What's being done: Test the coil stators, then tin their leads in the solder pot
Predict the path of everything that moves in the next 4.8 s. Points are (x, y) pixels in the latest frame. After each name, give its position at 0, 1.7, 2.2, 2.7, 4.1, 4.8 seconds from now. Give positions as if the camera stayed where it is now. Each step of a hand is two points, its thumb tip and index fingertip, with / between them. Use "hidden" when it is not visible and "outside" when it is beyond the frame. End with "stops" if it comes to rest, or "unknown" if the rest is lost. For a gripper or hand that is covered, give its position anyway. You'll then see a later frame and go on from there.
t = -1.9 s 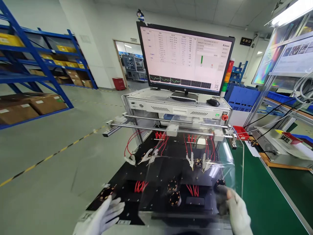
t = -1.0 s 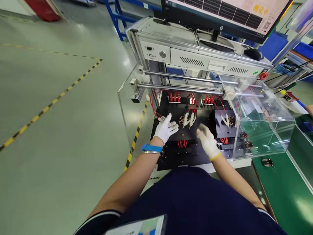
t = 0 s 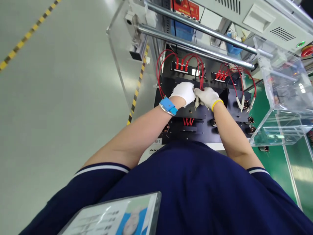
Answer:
white test clip with red wires: (197, 101) (197, 90) (203, 91) (200, 101) (200, 95) (201, 94)
copper-wound coil stator: (193, 95) hidden hidden hidden (170, 135) (170, 135)
right hand: (194, 89)/(200, 95) (195, 81)/(196, 85) (202, 80)/(203, 85) (196, 95)/(202, 93) (201, 84)/(202, 89) (204, 83)/(205, 88)

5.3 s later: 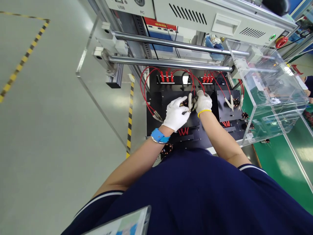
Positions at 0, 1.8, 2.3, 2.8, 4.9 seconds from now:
clear acrylic sliding cover: (269, 90) (269, 90) (269, 90) (269, 90) (205, 106)
white test clip with red wires: (158, 117) (155, 117) (166, 113) (166, 111) (160, 109)
left hand: (188, 112)/(189, 112) (161, 114)/(159, 116) (164, 100)/(161, 103) (157, 98)/(156, 101) unknown

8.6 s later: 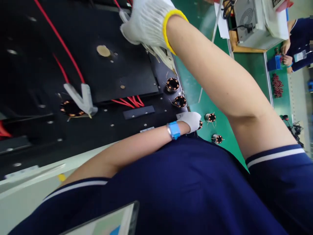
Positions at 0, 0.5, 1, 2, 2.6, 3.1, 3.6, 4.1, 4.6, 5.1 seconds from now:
white test clip with red wires: hidden hidden hidden (79, 18) (68, 17) outside hidden hidden hidden hidden
white test clip with red wires: hidden hidden hidden (148, 63) (149, 66) (146, 61) (149, 58) (151, 55) (144, 56) (151, 57)
copper-wound coil stator: (199, 125) (211, 127) hidden hidden hidden hidden hidden hidden hidden hidden
copper-wound coil stator: (179, 102) (180, 102) (157, 91) (111, 53) (116, 52) (110, 47) (106, 47) (105, 50) (103, 47) (105, 50)
left hand: (198, 125)/(198, 124) (181, 109)/(182, 101) (163, 99)/(159, 95) (109, 70)/(110, 59) (125, 66)/(127, 67) (120, 65)/(126, 64) (118, 67)/(122, 64) (112, 59)/(114, 59) (114, 60)/(116, 59) (114, 68)/(114, 61)

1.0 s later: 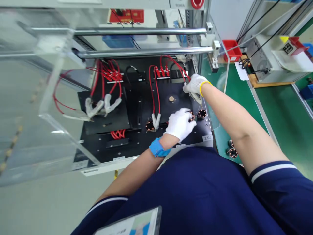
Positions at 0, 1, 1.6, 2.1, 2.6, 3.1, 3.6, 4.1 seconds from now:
white test clip with red wires: hidden (173, 92) (171, 94) (169, 92) (163, 90) (157, 89) stops
copper-wound coil stator: (191, 117) (174, 98) (176, 98) (174, 96) (173, 96) stops
left hand: (194, 122)/(192, 119) (170, 106)/(172, 101) (177, 104)/(178, 104) (175, 104)/(178, 103) (174, 105)/(177, 103) (173, 102)/(174, 101) (174, 102)/(174, 101) (173, 105)/(173, 102)

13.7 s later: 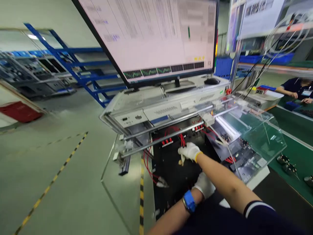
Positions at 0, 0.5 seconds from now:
white test clip with red wires: (182, 158) (190, 149)
right hand: (179, 150)/(184, 151) (188, 140)/(188, 146)

